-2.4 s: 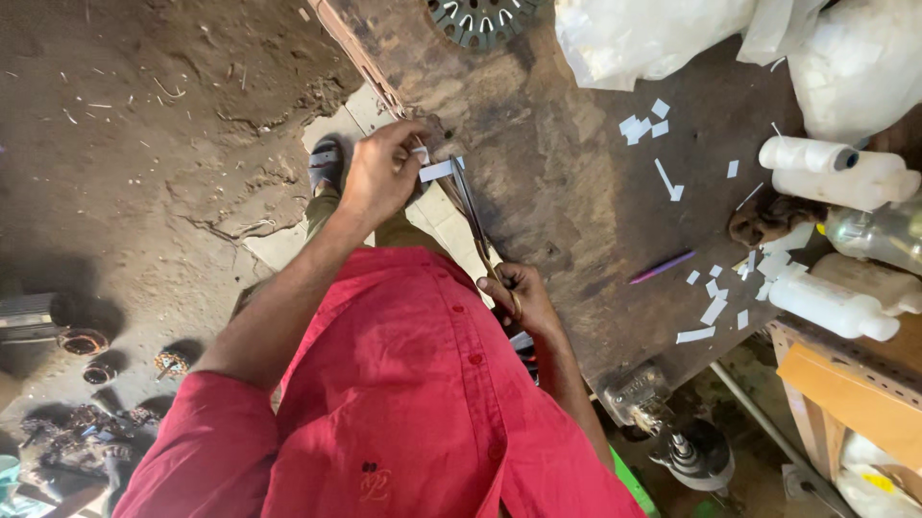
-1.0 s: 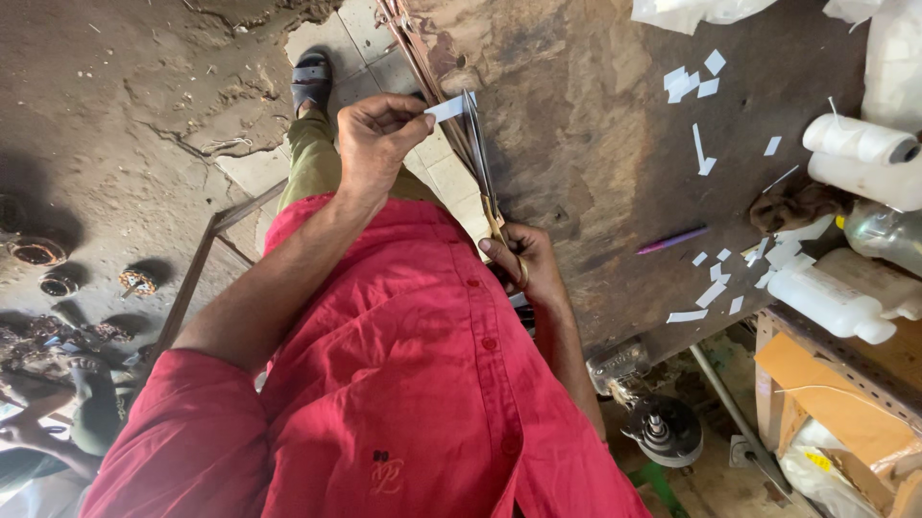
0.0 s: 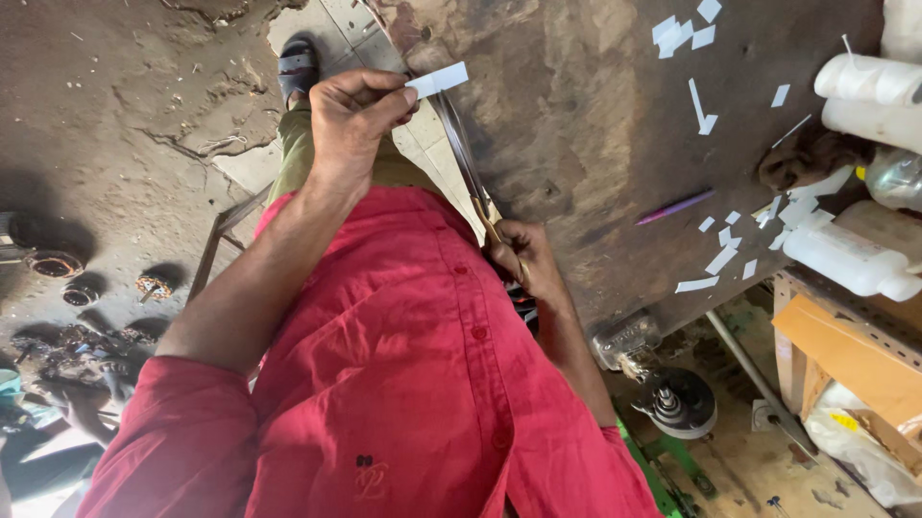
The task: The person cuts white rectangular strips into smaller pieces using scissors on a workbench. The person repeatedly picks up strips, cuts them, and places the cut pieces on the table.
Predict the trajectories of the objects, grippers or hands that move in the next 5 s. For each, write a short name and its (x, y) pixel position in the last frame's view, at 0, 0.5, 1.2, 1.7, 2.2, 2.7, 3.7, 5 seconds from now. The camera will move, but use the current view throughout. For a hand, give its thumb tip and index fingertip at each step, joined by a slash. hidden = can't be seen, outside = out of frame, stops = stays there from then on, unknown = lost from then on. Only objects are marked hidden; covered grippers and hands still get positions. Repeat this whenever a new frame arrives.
large brass-handled scissors: (483, 204) (473, 191) (563, 144) (571, 149) (571, 149) (570, 153) (549, 190) (499, 182)
short white paper strip: (435, 81) (439, 83) (425, 72) (376, 84) (454, 138) (476, 122) (509, 104) (482, 94)
small white paper rectangle: hidden hidden (459, 43) (432, 100) (480, 147) (503, 126) (545, 110) (490, 95)
left hand: (408, 94)/(406, 84) (414, 96)/(412, 87) (413, 81)/(419, 59) (379, 92)/(381, 74) (471, 150)/(479, 135) (494, 132)/(491, 112) (533, 114)/(529, 97) (484, 100)/(478, 87)
right hand: (494, 250)/(495, 256) (473, 238)/(488, 249) (532, 204)/(553, 193) (431, 134)/(423, 107) (505, 155)/(499, 118) (551, 212)/(576, 176) (557, 261)/(529, 249) (485, 227)/(502, 235)

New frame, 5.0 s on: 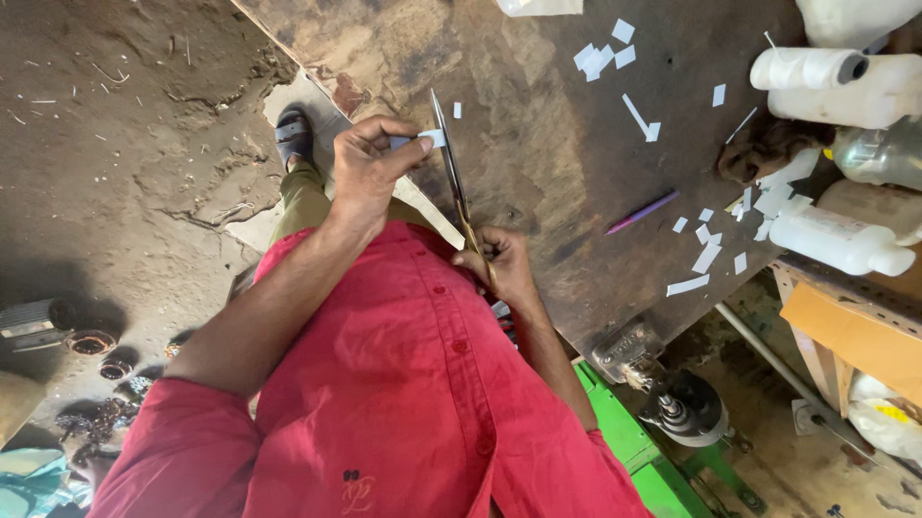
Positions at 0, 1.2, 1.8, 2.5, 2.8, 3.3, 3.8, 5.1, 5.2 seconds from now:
large brass-handled scissors: (464, 213) (545, 155) stops
short white paper strip: (424, 140) (468, 126) (592, 53) (564, 77) (512, 93) (519, 147) (520, 155) stops
thin white paper sliver: (635, 114) (635, 114) (603, 237) hidden hidden hidden hidden hidden hidden
left hand: (426, 144)/(419, 134) (461, 131)/(463, 124) (589, 53)/(584, 54) (558, 74)/(563, 70) (508, 91)/(508, 87) (519, 149)/(518, 137) (516, 158)/(516, 146) (506, 156)/(506, 150) (507, 158)/(509, 151)
right hand: (454, 256)/(473, 262) (588, 153)/(621, 130) (557, 245)/(593, 233) (516, 261)/(532, 255) (576, 258)/(589, 252) (694, 261)/(714, 263) (714, 256)/(719, 256) (769, 233)/(758, 239) (742, 235)/(733, 247)

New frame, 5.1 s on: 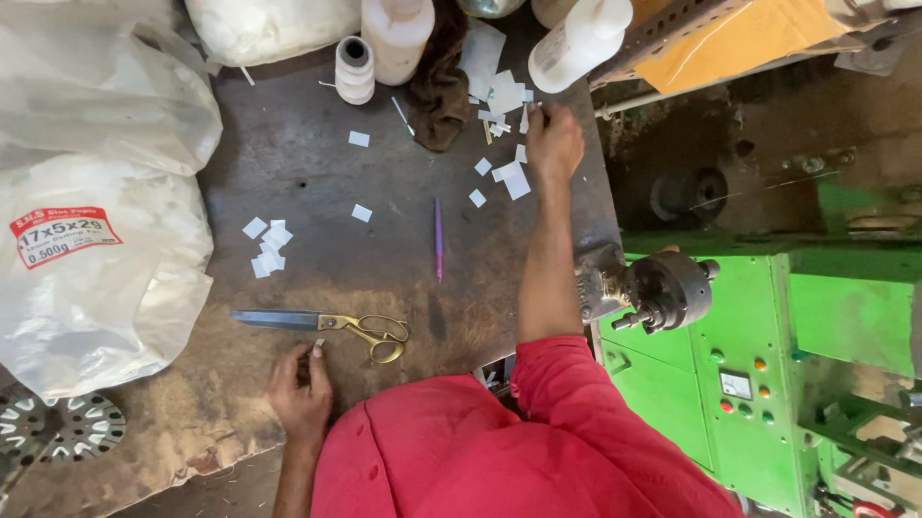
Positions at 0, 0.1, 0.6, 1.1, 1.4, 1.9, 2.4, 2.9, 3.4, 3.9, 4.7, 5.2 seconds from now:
right hand: (535, 104)/(540, 112) (529, 124)/(542, 133) (499, 102)/(520, 96) (477, 92)/(476, 75) (496, 87)/(502, 69) (491, 95)/(493, 86) (518, 111)/(520, 102) (526, 119)/(524, 107) (525, 137)/(529, 132) (477, 166)/(484, 157) (528, 198)/(532, 193) (529, 191)/(537, 180)

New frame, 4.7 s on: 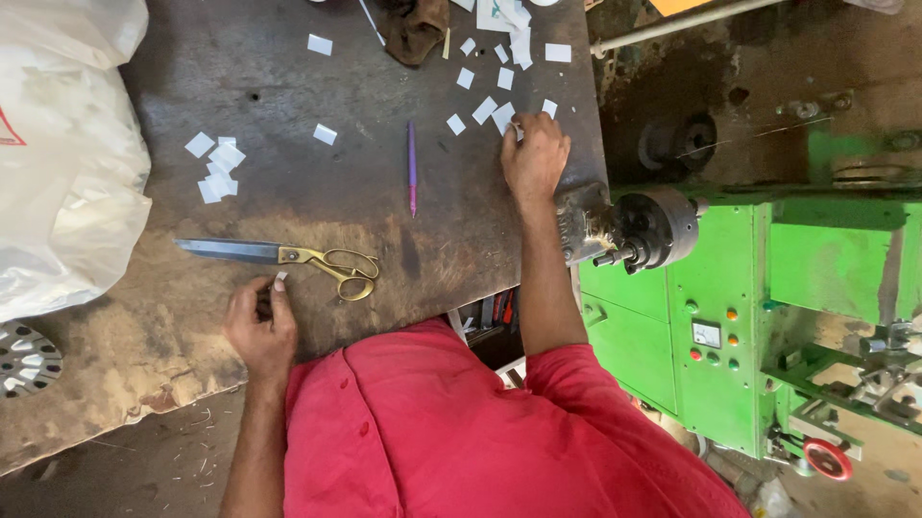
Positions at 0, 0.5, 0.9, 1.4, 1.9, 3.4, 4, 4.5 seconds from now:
small white paper rectangle: (320, 45) (320, 45) (320, 45) (316, 45) (281, 105) hidden hidden hidden
right hand: (510, 128)/(515, 123) (512, 121)/(520, 108) (408, 87)/(410, 79) (323, 44)/(316, 16) (290, 106)/(277, 92) (277, 186)/(244, 173) (275, 191)/(240, 181) (287, 191)/(243, 180)

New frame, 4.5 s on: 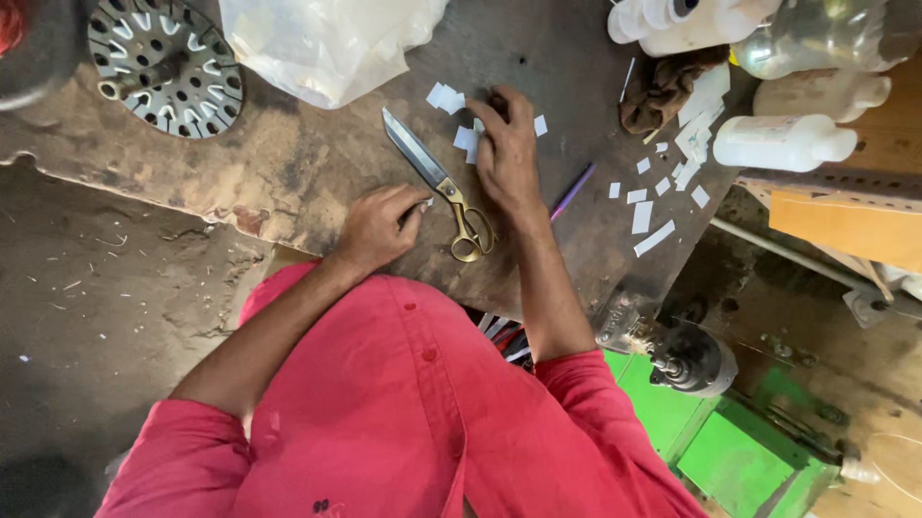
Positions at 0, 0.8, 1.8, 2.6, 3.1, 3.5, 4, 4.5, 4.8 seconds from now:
right hand: (493, 145)/(475, 113) (481, 149)/(460, 115) (489, 82)/(474, 52) (647, 233)/(665, 226) (667, 128)/(704, 132) (679, 127)/(702, 119) (697, 116)/(717, 110) (687, 87)/(709, 73) (653, 110)/(711, 68)

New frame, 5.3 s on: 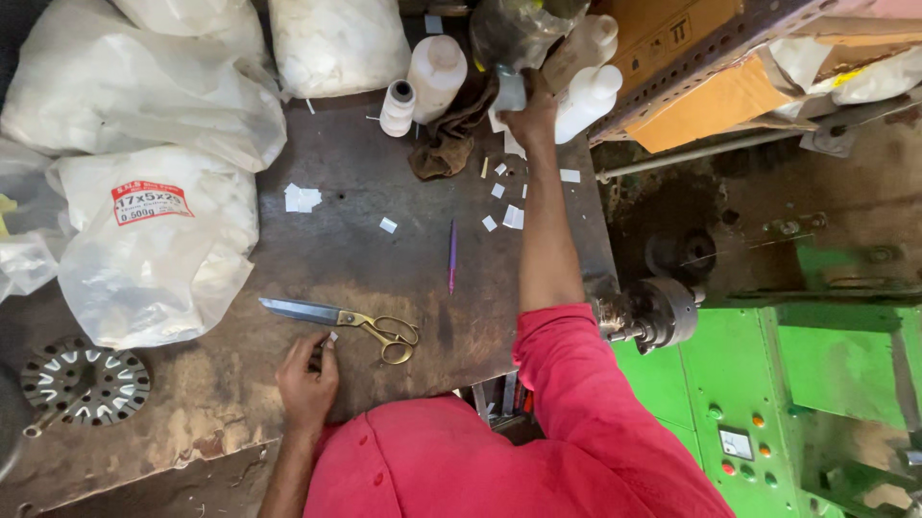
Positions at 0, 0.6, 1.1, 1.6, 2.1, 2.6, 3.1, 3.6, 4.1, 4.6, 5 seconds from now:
large brass-handled scissors: (347, 318) (347, 318) (347, 318) (347, 318) (349, 320) (374, 328) (420, 337) (394, 343) (381, 339) (375, 342) (381, 338)
short white paper strip: (333, 337) (365, 325) (336, 329) (296, 331) (268, 325) (260, 316) (289, 311) (298, 323) (301, 325) (307, 322) (313, 319)
white printed paper sheet: (509, 98) (372, 273) (314, 300) (247, 306) (197, 301) (169, 295) (181, 297) (186, 320) (189, 319) (203, 311) (224, 299)
left hand: (327, 342)/(325, 335) (358, 330)/(354, 323) (329, 333)/(322, 323) (289, 336)/(280, 324) (263, 331)/(248, 321) (253, 325)/(233, 312) (280, 321)/(261, 308) (287, 333)/(270, 319) (291, 334)/(275, 324) (298, 332)/(282, 324) (306, 328)/(289, 320)
right hand: (498, 113)/(524, 69) (404, 283)/(406, 264) (359, 302)/(357, 282) (398, 341)/(378, 316) (393, 353)/(370, 333) (404, 360)/(400, 339) (448, 388)/(428, 377) (426, 409)/(396, 378) (405, 410)/(387, 376) (396, 410)/(378, 376) (378, 403)/(390, 376)

